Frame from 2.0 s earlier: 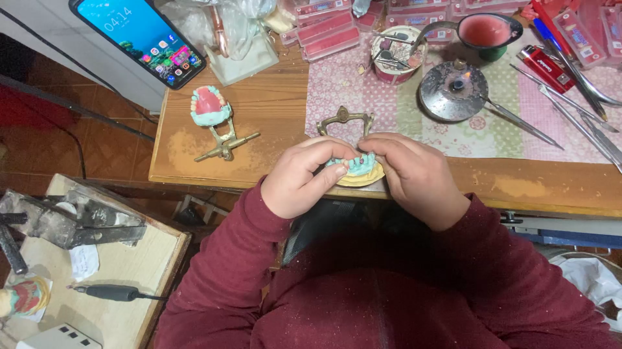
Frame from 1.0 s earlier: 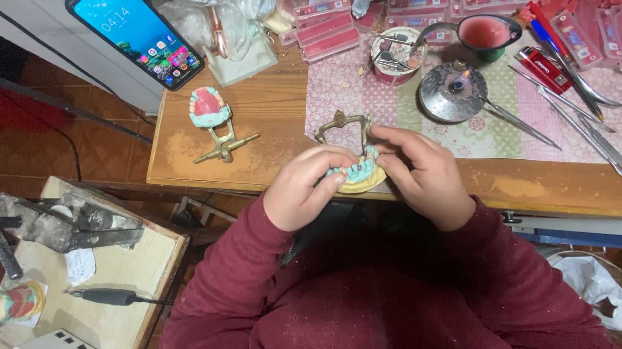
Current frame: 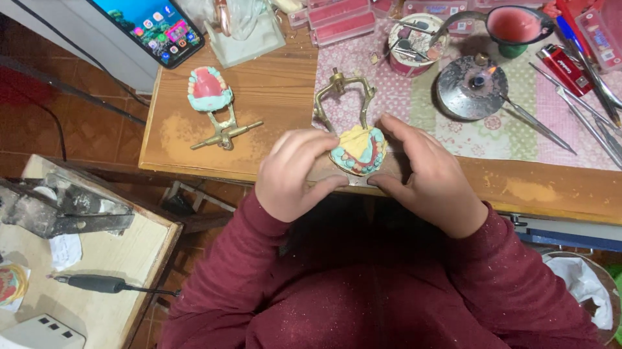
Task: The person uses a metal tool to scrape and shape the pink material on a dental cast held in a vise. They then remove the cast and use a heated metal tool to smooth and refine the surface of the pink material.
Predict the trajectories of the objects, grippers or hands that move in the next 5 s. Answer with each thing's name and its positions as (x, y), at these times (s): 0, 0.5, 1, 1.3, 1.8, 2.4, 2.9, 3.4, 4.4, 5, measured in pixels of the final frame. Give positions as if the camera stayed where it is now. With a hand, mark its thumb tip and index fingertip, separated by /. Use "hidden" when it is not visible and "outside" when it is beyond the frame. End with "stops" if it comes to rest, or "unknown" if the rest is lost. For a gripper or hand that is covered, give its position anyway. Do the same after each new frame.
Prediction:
yellow and blue dental cast on brass articulator frame: (358, 148) (359, 151) (368, 161) (378, 168) (387, 153) (361, 143) (366, 156) (371, 164) (374, 170) (372, 170)
double-ended metal wax carver: (593, 129) (593, 129) (593, 129) (593, 129) (593, 129) (589, 122) (565, 192) (456, 195) (443, 205) (430, 204)
left hand: (343, 178)/(334, 140) (370, 187)/(343, 133) (360, 184)/(353, 140) (370, 202)/(367, 138) (396, 198)/(384, 116) (370, 185)/(354, 107) (359, 198)/(366, 115) (361, 203)/(382, 125) (368, 206)/(393, 136) (365, 205)/(390, 136)
right hand: (373, 180)/(386, 117) (372, 173)/(378, 128) (379, 184)/(397, 161) (392, 192)/(415, 183) (515, 166)/(510, 152) (601, 148)/(610, 132) (532, 178)/(520, 171) (451, 199)/(445, 185) (439, 203)/(429, 194) (431, 205)/(419, 198)

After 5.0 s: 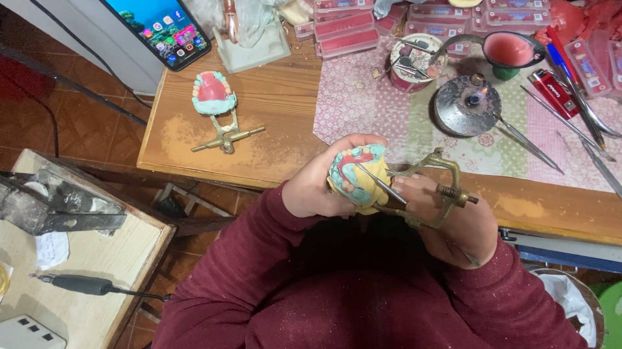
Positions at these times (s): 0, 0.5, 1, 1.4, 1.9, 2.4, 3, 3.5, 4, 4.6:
yellow and blue dental cast on brass articulator frame: (362, 175) (362, 175) (363, 176) (368, 176) (370, 183) (370, 185) (371, 187) (370, 179) (361, 153) (349, 147)
double-ended metal wax carver: (416, 211) (414, 212) (413, 214) (440, 217) (424, 229) (423, 242) (418, 232) (425, 220) (523, 229) (439, 193)
left hand: (354, 210)/(380, 144) (354, 208)/(379, 143) (352, 220)/(381, 142) (359, 221)/(380, 139) (357, 226)/(378, 152) (356, 223)/(381, 153) (356, 220)/(383, 159) (362, 216)/(377, 147) (360, 194)/(356, 112) (360, 154)/(339, 120)
right hand: (417, 212)/(405, 205) (417, 211)/(407, 206) (411, 216)/(406, 211) (448, 223)/(433, 210) (434, 240)/(428, 228) (435, 256)/(418, 238) (435, 242)/(417, 234) (438, 228)/(424, 221) (500, 208)/(511, 220) (411, 176)/(402, 160)

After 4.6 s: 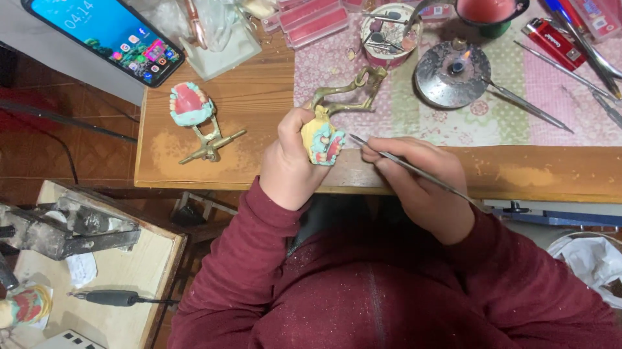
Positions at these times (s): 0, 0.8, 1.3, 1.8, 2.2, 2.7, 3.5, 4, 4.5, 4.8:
yellow and blue dental cast on brass articulator frame: (322, 138) (327, 141) (331, 141) (331, 142) (331, 142) (331, 141) (325, 138) (303, 122) stops
double-ended metal wax carver: (418, 172) (422, 140) (421, 142) (413, 154) (410, 159) (409, 165) (431, 140) (430, 136) (432, 134) (440, 136)
left hand: (337, 142)/(303, 112) (339, 155)/(314, 112) (342, 150)/(320, 115) (341, 151)/(320, 116) (341, 146)/(317, 114) (342, 148)/(316, 114) (335, 149)/(309, 114) (316, 148)/(275, 100) (363, 163)/(363, 138) (357, 154)/(358, 144)
right hand: (385, 159)/(373, 143) (367, 142)/(374, 141) (364, 143)/(373, 142) (362, 148)/(371, 147) (360, 150)/(372, 149) (358, 153)/(374, 152) (379, 135)/(397, 141) (375, 141)/(392, 140) (374, 142)/(392, 143) (381, 141)/(398, 142)

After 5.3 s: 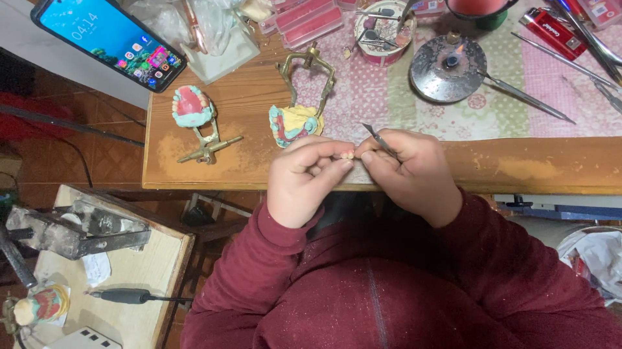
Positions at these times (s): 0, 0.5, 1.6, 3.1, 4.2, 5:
yellow and blue dental cast on brass articulator frame: (296, 122) (296, 122) (296, 122) (322, 141) stops
double-ended metal wax carver: (385, 147) (390, 141) (397, 135) (392, 125) stops
small denture tooth with pink wax: (347, 155) (360, 153) hidden (234, 143) stops
left hand: (348, 163)/(349, 147) (350, 157)/(353, 142) (250, 137)/(244, 132) (307, 173)/(308, 158) (306, 168)/(307, 156) (308, 168)/(307, 155)
right hand: (369, 152)/(363, 149) (367, 152)/(365, 151) (385, 132)/(394, 144) (328, 172)/(324, 101) (328, 169)/(320, 111) (326, 169)/(317, 119)

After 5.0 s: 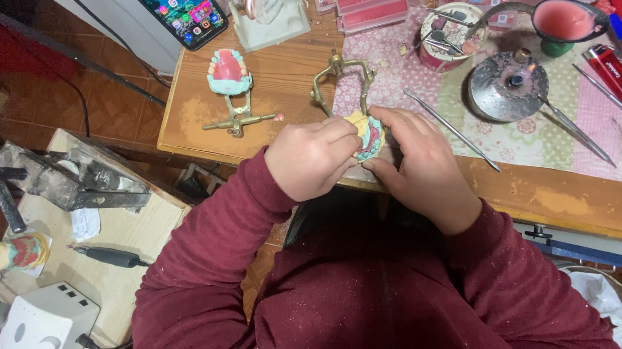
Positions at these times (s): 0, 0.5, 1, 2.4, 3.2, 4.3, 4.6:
yellow and blue dental cast on brass articulator frame: (364, 134) (359, 134) (360, 134) (382, 148) stops
double-ended metal wax carver: (452, 130) (452, 130) (452, 130) (498, 220) (425, 198) (419, 194) (419, 195)
left hand: (353, 158)/(356, 145) (330, 148)/(343, 142) (335, 145)/(341, 139) (368, 183)/(385, 113) (376, 185)/(389, 113) stops
right hand: (368, 163)/(374, 109) (368, 163)/(373, 108) (368, 163)/(373, 109) (466, 210)/(448, 185) (419, 206)/(424, 198) (422, 201)/(416, 198) (421, 202)/(418, 198)

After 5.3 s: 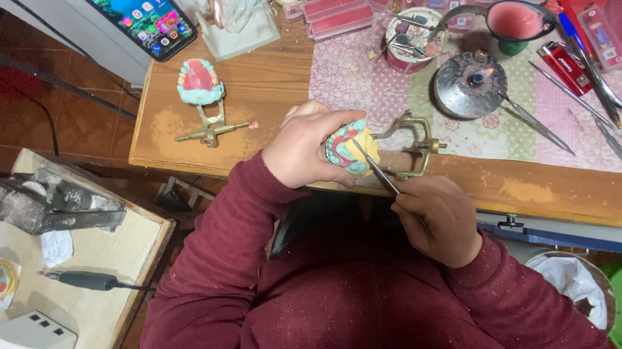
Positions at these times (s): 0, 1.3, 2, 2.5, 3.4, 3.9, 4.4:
yellow and blue dental cast on brass articulator frame: (354, 146) (357, 147) (340, 151) (346, 145) (350, 146) (348, 147) (356, 147)
double-ended metal wax carver: (400, 196) (410, 197) (467, 151) (460, 149) stops
left hand: (351, 189)/(362, 116) (354, 186)/(362, 117) (338, 189)/(323, 121) (351, 174)/(335, 133) (326, 158)/(326, 145) (279, 125)/(292, 105) (335, 164)/(347, 155)
right hand: (394, 206)/(401, 198) (406, 211)/(406, 202) (483, 167)/(475, 162) (364, 181)/(378, 122) (371, 174)/(360, 138) (380, 167)/(366, 134) (360, 178)/(384, 100)

